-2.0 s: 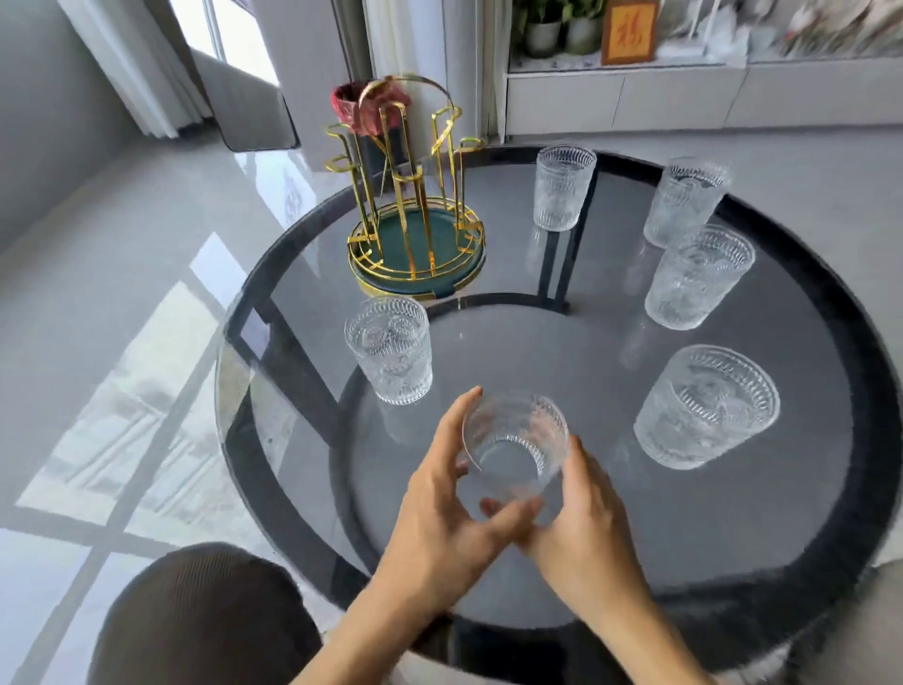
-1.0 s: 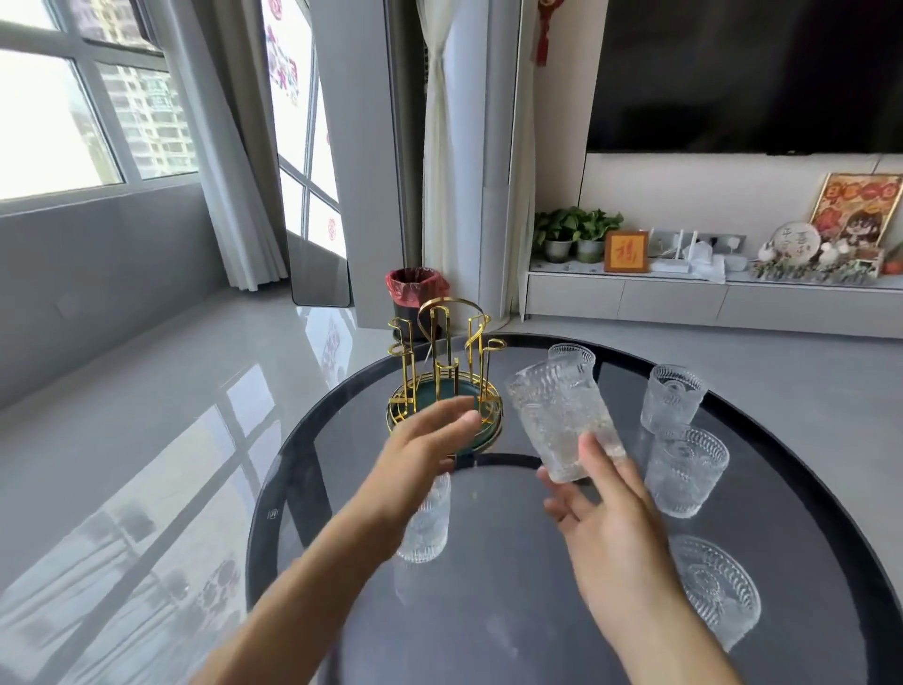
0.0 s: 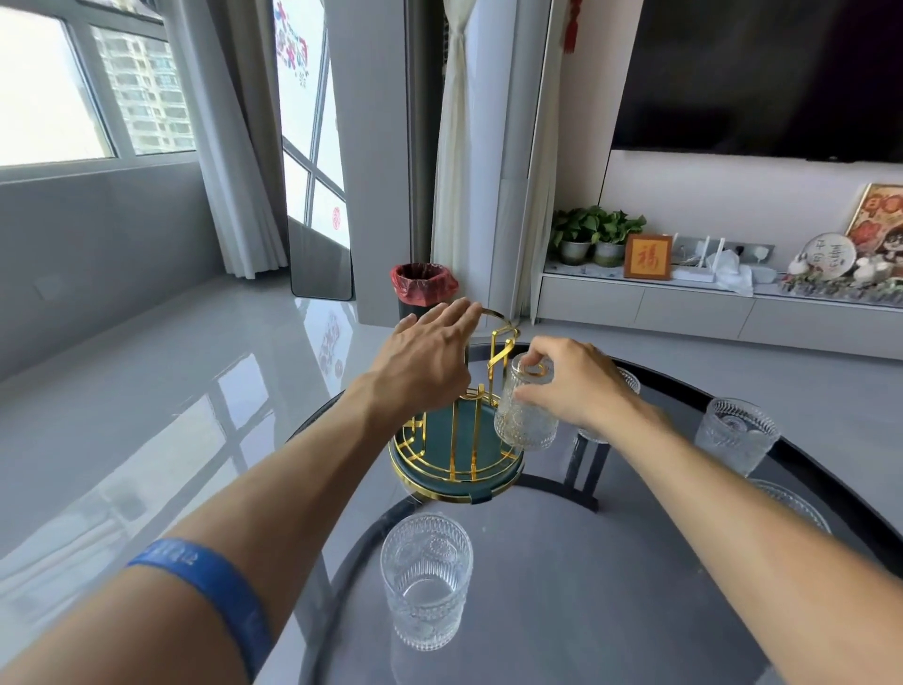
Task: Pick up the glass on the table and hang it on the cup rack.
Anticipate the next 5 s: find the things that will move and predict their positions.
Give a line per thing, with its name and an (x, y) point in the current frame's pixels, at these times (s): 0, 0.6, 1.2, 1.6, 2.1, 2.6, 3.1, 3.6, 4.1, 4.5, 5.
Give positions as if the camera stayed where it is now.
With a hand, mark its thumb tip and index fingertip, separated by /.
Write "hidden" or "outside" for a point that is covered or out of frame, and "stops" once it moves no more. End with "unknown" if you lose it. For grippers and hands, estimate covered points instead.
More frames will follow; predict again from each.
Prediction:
clear ribbed glass: (426, 580) (426, 580) (509, 506) (558, 418) (541, 286) (513, 333) (510, 349) stops
clear ribbed glass: outside outside outside outside outside outside outside outside outside (656, 598) (527, 402)
left hand: (452, 357)/(476, 296) (505, 553)/(466, 464) (544, 572)/(500, 459) (559, 462)/(523, 365) (466, 327)/(466, 304) (465, 329)/(466, 304) (467, 328)/(469, 302) (610, 532)/(578, 457) outside/(789, 630) outside/(634, 557) (400, 446)/(387, 422)
right hand: (513, 391)/(524, 368) (542, 458)/(545, 416) (561, 483)/(540, 490) (588, 369)/(584, 378) (530, 280)/(548, 239) (510, 352)/(495, 311) (518, 350)/(497, 334) (676, 519)/(644, 505) (817, 653)/(803, 680) (713, 576)/(664, 595) (519, 374)/(548, 346)

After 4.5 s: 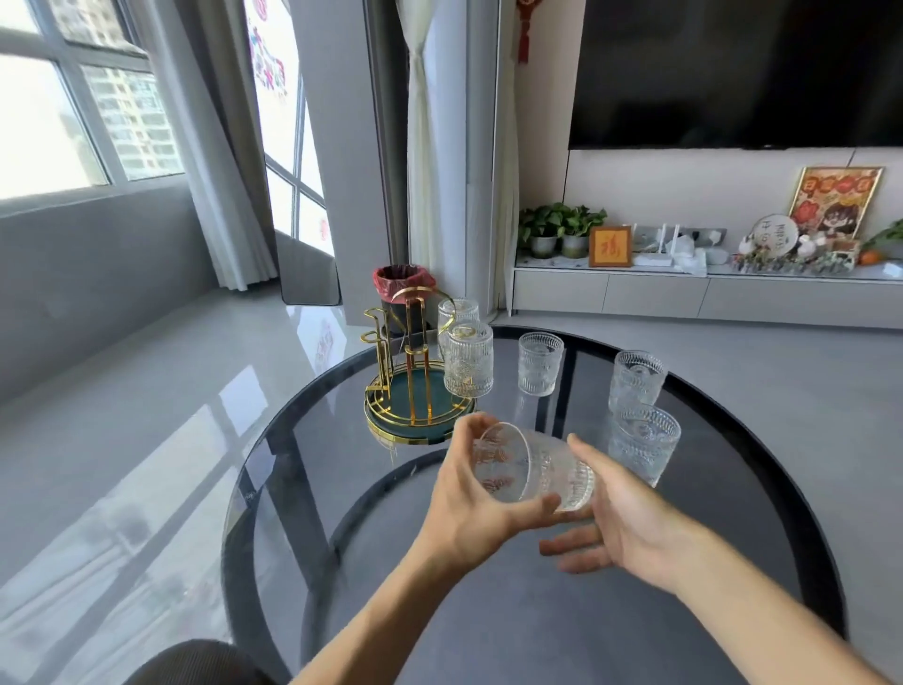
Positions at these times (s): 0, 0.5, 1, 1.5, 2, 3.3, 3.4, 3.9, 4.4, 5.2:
clear ribbed glass: (533, 469) (440, 344) (420, 373) (421, 378) stops
clear ribbed glass: (642, 443) (642, 443) (642, 443) (642, 443) (642, 443) (348, 331) (354, 333) (370, 367) (377, 368) (377, 368)
left hand: (555, 500)/(505, 432) (355, 380)/(347, 368) (340, 375)/(339, 372) (374, 385)/(373, 380) (475, 484)/(470, 453) (369, 334)/(324, 301) (374, 337)/(330, 306) (389, 375)/(360, 339) (410, 355)/(393, 302) (557, 448)/(543, 418)
right hand: (560, 443)/(544, 471) (426, 320)/(452, 303) (396, 371)/(410, 331) (431, 391)/(441, 349) (613, 440)/(682, 402) (404, 288)/(412, 294) (408, 287)/(411, 305) (423, 288)/(411, 290) (510, 338)/(519, 315) (612, 391)/(668, 371)

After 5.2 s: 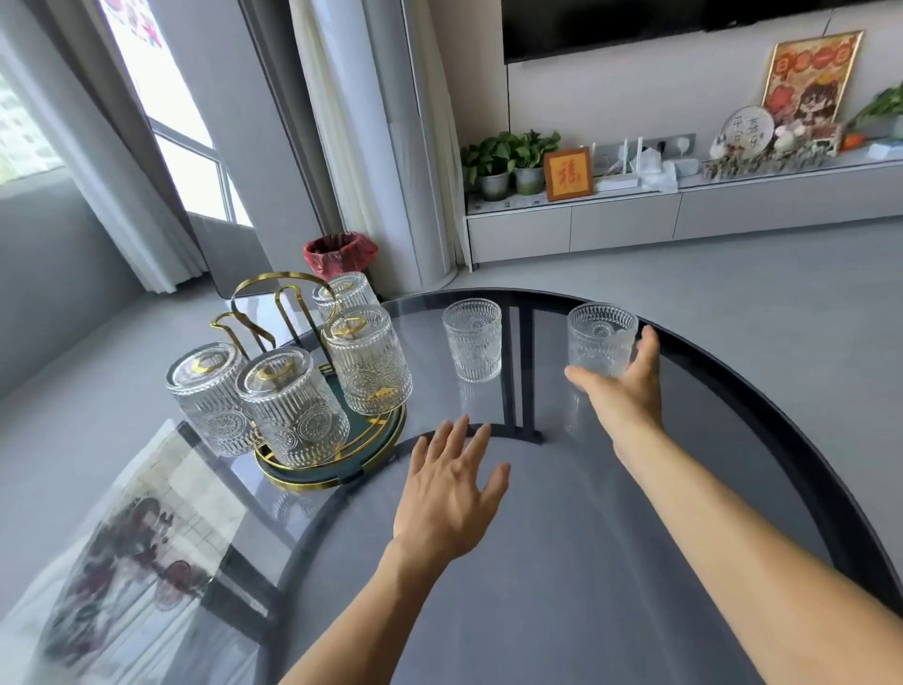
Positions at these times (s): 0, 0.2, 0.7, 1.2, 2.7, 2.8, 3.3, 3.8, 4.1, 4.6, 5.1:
clear ribbed glass: (601, 345) (591, 346) (433, 359) (58, 303) (237, 340) (225, 332) stops
clear ribbed glass: (474, 339) (474, 339) (474, 339) (474, 339) (474, 339) (474, 339) (474, 339) (482, 342) (523, 349) (255, 340) (186, 197)
left hand: (502, 461)/(484, 417) (502, 460)/(484, 420) (418, 455)/(393, 391) outside (192, 302)/(179, 256) (192, 329)/(189, 276) (519, 398)/(477, 323) (512, 333)/(454, 297) (552, 360)/(499, 302) (293, 381)/(247, 299) (251, 334)/(222, 280)
right hand: (570, 367)/(641, 326) (562, 363)/(608, 339) (401, 380)/(444, 308) (157, 240)/(182, 257) (279, 275)/(290, 235) (349, 296)/(359, 257) (513, 435)/(539, 376) (521, 436)/(542, 378) (559, 363)/(558, 365) (292, 278)/(332, 282) (181, 184)/(240, 141)

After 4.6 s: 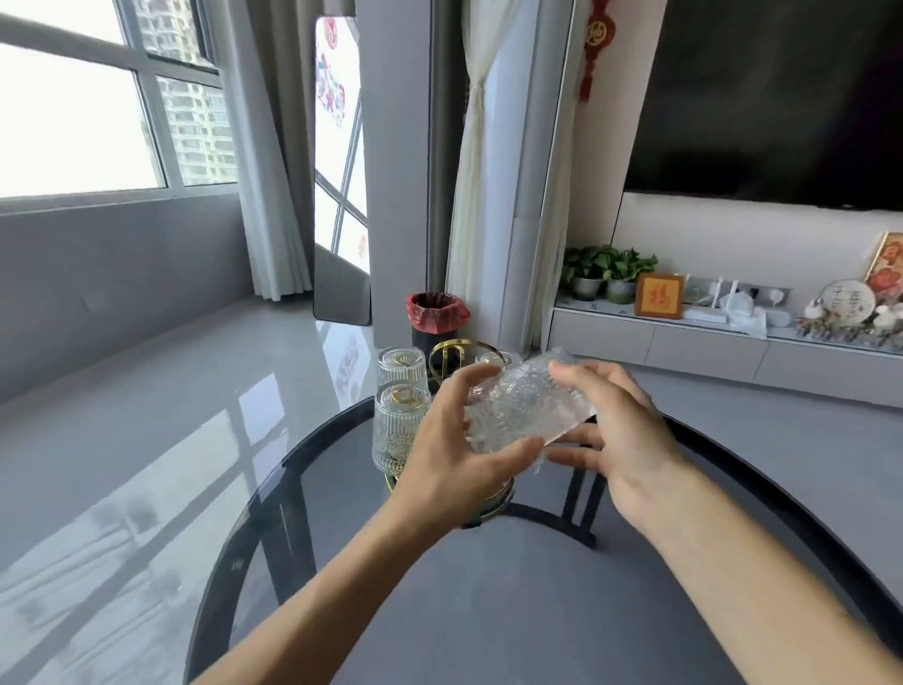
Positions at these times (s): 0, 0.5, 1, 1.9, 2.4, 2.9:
clear ribbed glass: (526, 405) (469, 286) (441, 329) (436, 363) stops
left hand: (540, 441)/(508, 371) (464, 387)/(438, 337) (466, 391)/(438, 344) (460, 386)/(442, 347) (462, 390)/(443, 352) (463, 390)/(447, 345)
right hand: (551, 368)/(558, 372) (453, 271)/(493, 250) (435, 332)/(452, 302) (450, 343)/(461, 358) (453, 301)/(458, 355) (437, 306)/(440, 370)

